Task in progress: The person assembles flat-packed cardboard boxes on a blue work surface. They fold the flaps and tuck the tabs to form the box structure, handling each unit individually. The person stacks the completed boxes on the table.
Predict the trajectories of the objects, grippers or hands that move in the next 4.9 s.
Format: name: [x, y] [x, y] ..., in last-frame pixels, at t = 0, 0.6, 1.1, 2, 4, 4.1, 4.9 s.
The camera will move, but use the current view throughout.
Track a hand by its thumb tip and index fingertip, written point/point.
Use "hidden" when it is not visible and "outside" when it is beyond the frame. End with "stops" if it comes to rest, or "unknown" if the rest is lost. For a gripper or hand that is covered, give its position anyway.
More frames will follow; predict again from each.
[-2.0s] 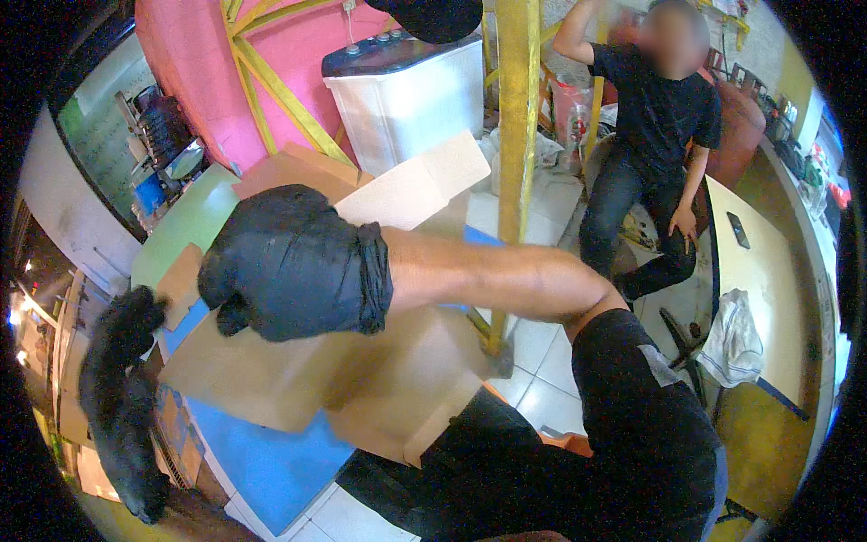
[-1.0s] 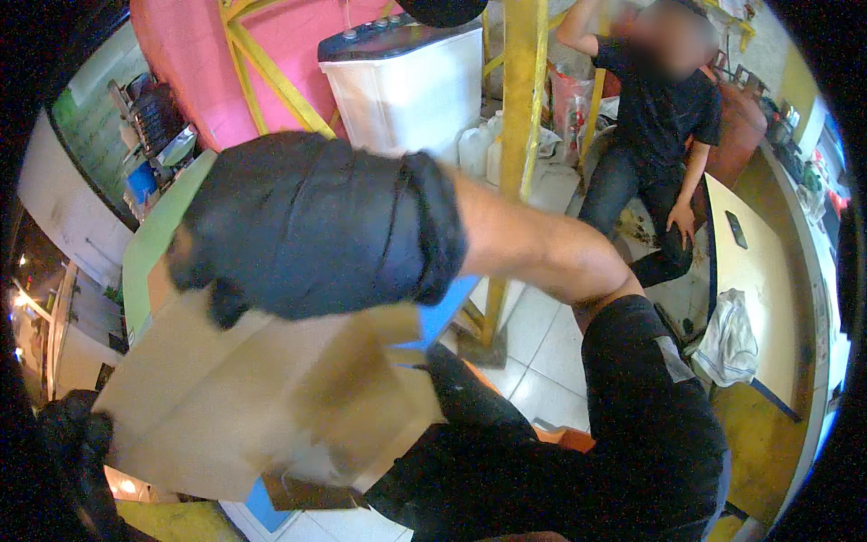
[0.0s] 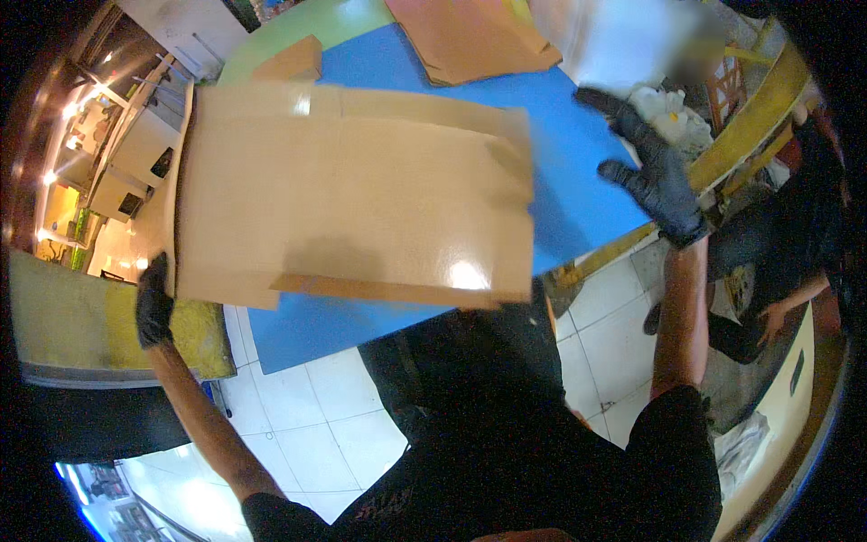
brown folding cardboard box: [352, 196] [375, 216] [392, 225] [408, 213] [408, 246] [412, 249] [367, 223]
left hand: [164, 272]/[162, 254] [466, 269]/[461, 253] [520, 244]/[521, 228] [535, 229]/[526, 227] [523, 326]/[527, 318] [517, 345]/[524, 338] [474, 355]/[474, 341]
right hand: [591, 173]/[589, 102] [548, 237]/[542, 221] [550, 244]/[563, 209] [529, 277]/[545, 253] [586, 223]/[603, 196] [585, 218]/[603, 190] [486, 309]/[482, 282]

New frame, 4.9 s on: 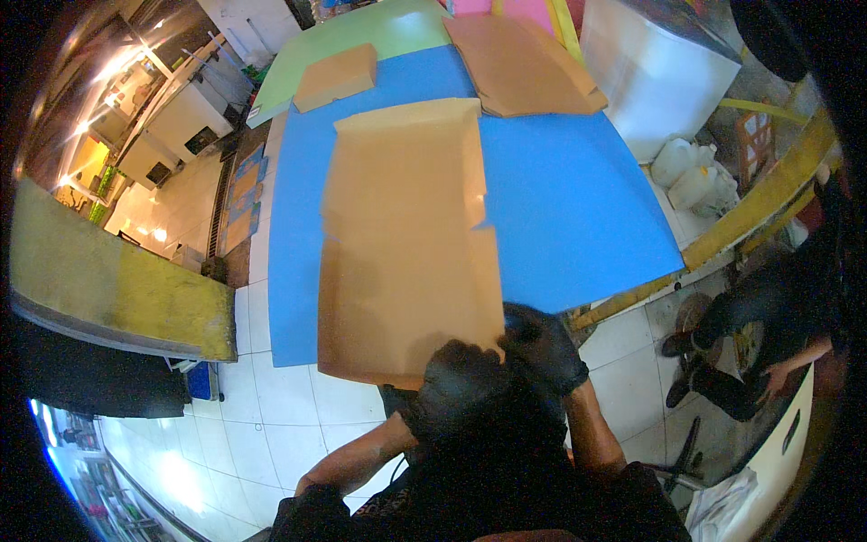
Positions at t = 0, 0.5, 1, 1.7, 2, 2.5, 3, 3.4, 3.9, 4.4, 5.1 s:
brown folding cardboard box: [406, 237] [394, 229] [391, 227] [397, 220] [393, 218] [391, 217] [392, 221] [385, 217] [362, 234] [376, 257] [398, 257]
left hand: [489, 380]/[492, 367] [448, 329]/[437, 338] [427, 348]/[419, 350] [424, 348]/[416, 349] [417, 345]/[411, 345] [420, 343]/[419, 335] [427, 352]/[425, 340] [409, 339]/[409, 332] [302, 389]/[305, 377] [460, 336]/[465, 302] [455, 328]/[470, 312]
right hand: [506, 338]/[506, 311] [470, 355]/[481, 314] [463, 351]/[468, 310] [450, 342]/[465, 305] [446, 341]/[454, 314] [445, 344]/[453, 308] [446, 348]/[454, 305] [442, 340]/[449, 300] [561, 267]/[567, 222] [541, 312]/[531, 290] [551, 293]/[547, 277]

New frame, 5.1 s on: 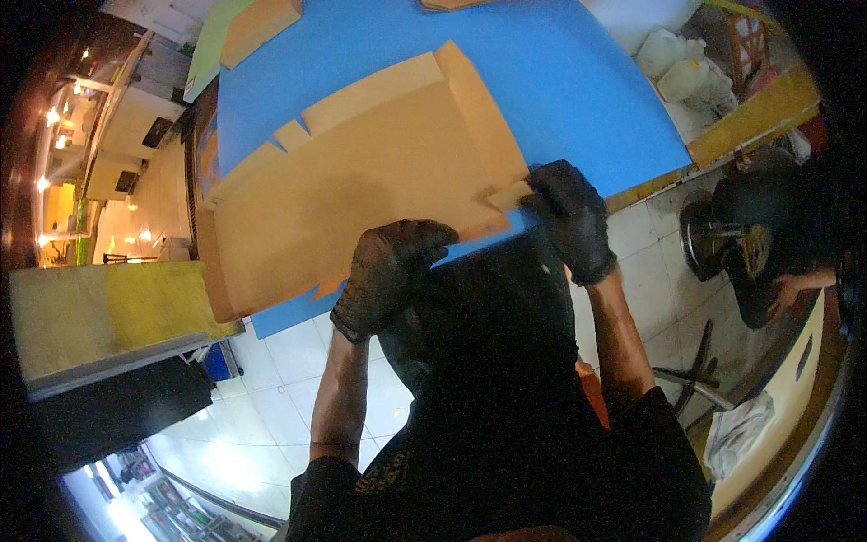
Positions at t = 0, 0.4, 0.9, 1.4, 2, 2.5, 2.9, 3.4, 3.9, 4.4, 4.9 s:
brown folding cardboard box: [352, 190] [370, 184] [388, 188] [386, 179] [393, 177] [384, 176] [388, 200] [391, 138] [375, 148] [369, 153] [365, 152]
left hand: [434, 256]/[447, 235] [507, 208]/[506, 193] [566, 191]/[550, 186] [562, 179]/[543, 182] [552, 183]/[546, 181] [534, 175]/[522, 180] [529, 291]/[530, 285] [486, 294]/[485, 273] [474, 272]/[466, 271] [444, 259]/[432, 265] [429, 257]/[425, 258]
right hand: [540, 200]/[532, 181] [546, 215]/[566, 176] [543, 218]/[565, 194] [536, 219]/[547, 198] [545, 208]/[552, 189] [562, 204]/[573, 180] [621, 172]/[629, 148] [532, 228]/[530, 194] [504, 252]/[507, 216] [465, 263]/[468, 234] [457, 260]/[465, 225]

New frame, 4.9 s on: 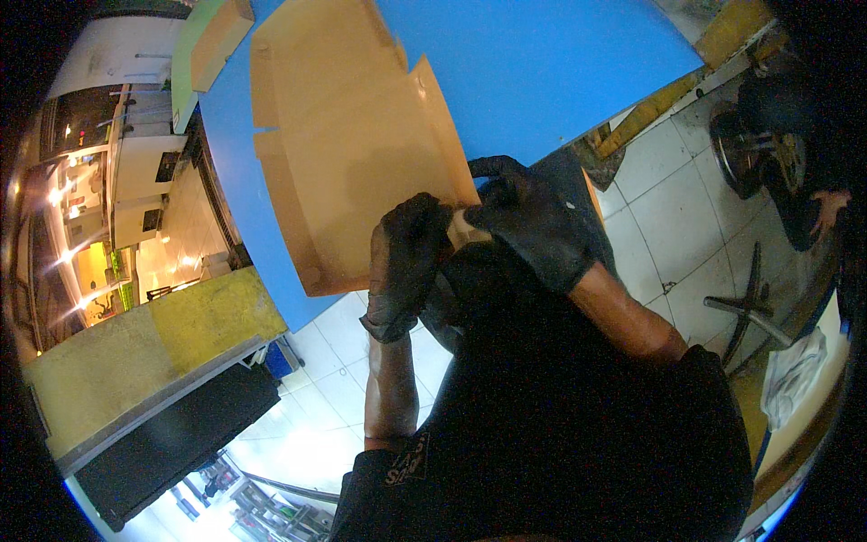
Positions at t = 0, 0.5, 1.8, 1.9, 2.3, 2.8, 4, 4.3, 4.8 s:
brown folding cardboard box: [345, 129] [342, 129] [390, 115] [393, 118] [419, 177] [426, 180] [347, 35] [309, 53] [312, 52]
left hand: [439, 217]/[437, 219] [443, 221]/[440, 211] [351, 150]/[333, 147] [353, 145]/[339, 144] [341, 204]/[345, 209] [360, 226]/[360, 225] [271, 103]/[253, 105] [372, 14]/[380, 22] [382, 37]/[380, 32]
right hand: [467, 215]/[469, 176] [457, 212]/[460, 178] [448, 96]/[444, 62] [445, 95]/[449, 70] [486, 104]/[498, 90] [494, 118]/[504, 104] [417, 1]/outside [389, 10]/[392, 10] [391, 19]/[382, 14]

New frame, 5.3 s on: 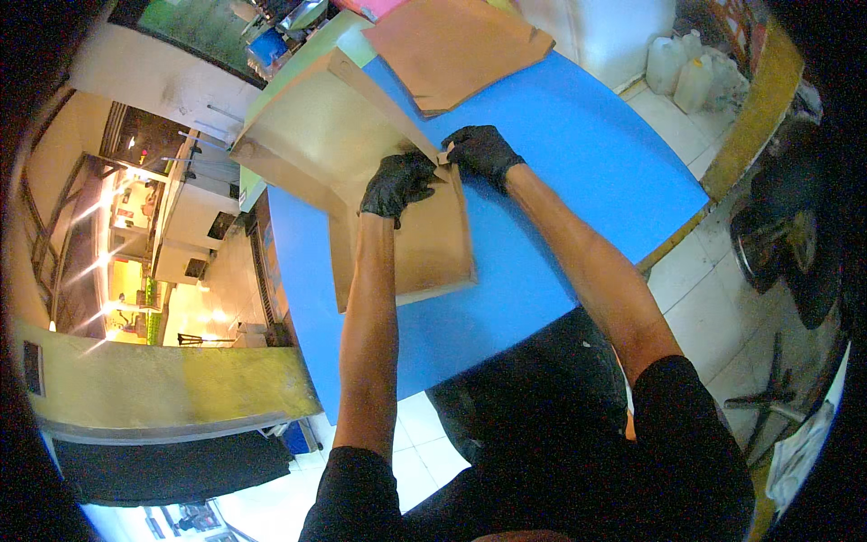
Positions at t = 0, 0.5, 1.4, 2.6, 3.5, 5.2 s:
brown folding cardboard box: [363, 183] [363, 185] [363, 185] [403, 160] [435, 133] [447, 143]
left hand: [434, 187]/[432, 174] [419, 191]/[414, 184] [428, 187]/[428, 177] [344, 216]/[344, 215] [411, 195]/[398, 185] [399, 199]/[397, 196]
right hand: [441, 160]/[444, 159] [445, 165]/[448, 146] [444, 162]/[441, 151] [480, 134]/[485, 131] [429, 191]/[431, 187] [402, 201]/[407, 198]

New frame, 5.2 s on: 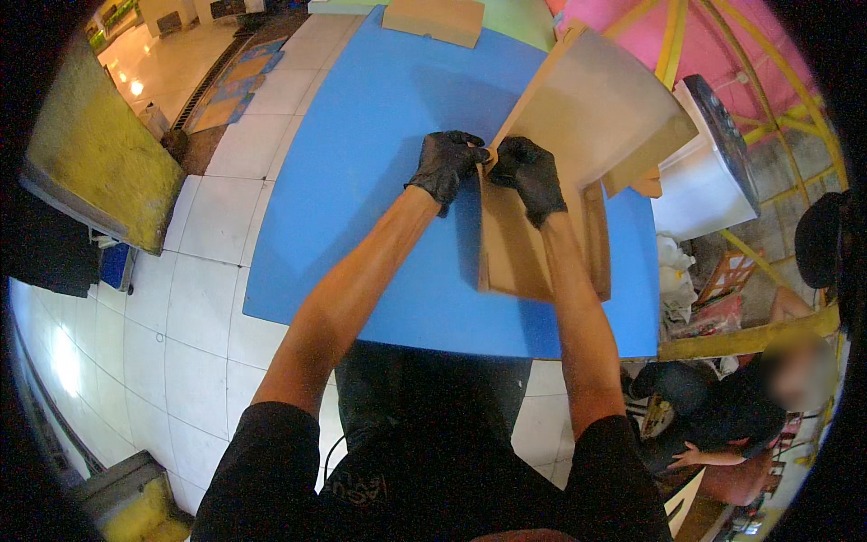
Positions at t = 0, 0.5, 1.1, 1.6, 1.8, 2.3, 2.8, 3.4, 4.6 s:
brown folding cardboard box: [572, 169] [573, 169] [576, 173] [575, 172] [577, 171] [573, 172] [567, 172] [557, 164] [539, 218]
left hand: [486, 154]/[482, 149] [488, 159]/[487, 154] [492, 163]/[489, 158] [490, 162]/[489, 151] [490, 162]/[490, 152] [491, 162]/[488, 155] [483, 151]/[479, 137] [481, 132]/[473, 119] [453, 178]/[469, 141]
right hand: [495, 160]/[497, 161] [496, 178]/[500, 166] [503, 162]/[501, 161] [503, 174]/[504, 170] [499, 178]/[500, 169] [497, 178]/[499, 172] [490, 180]/[493, 171] [521, 174]/[526, 195] [573, 286]/[607, 245]

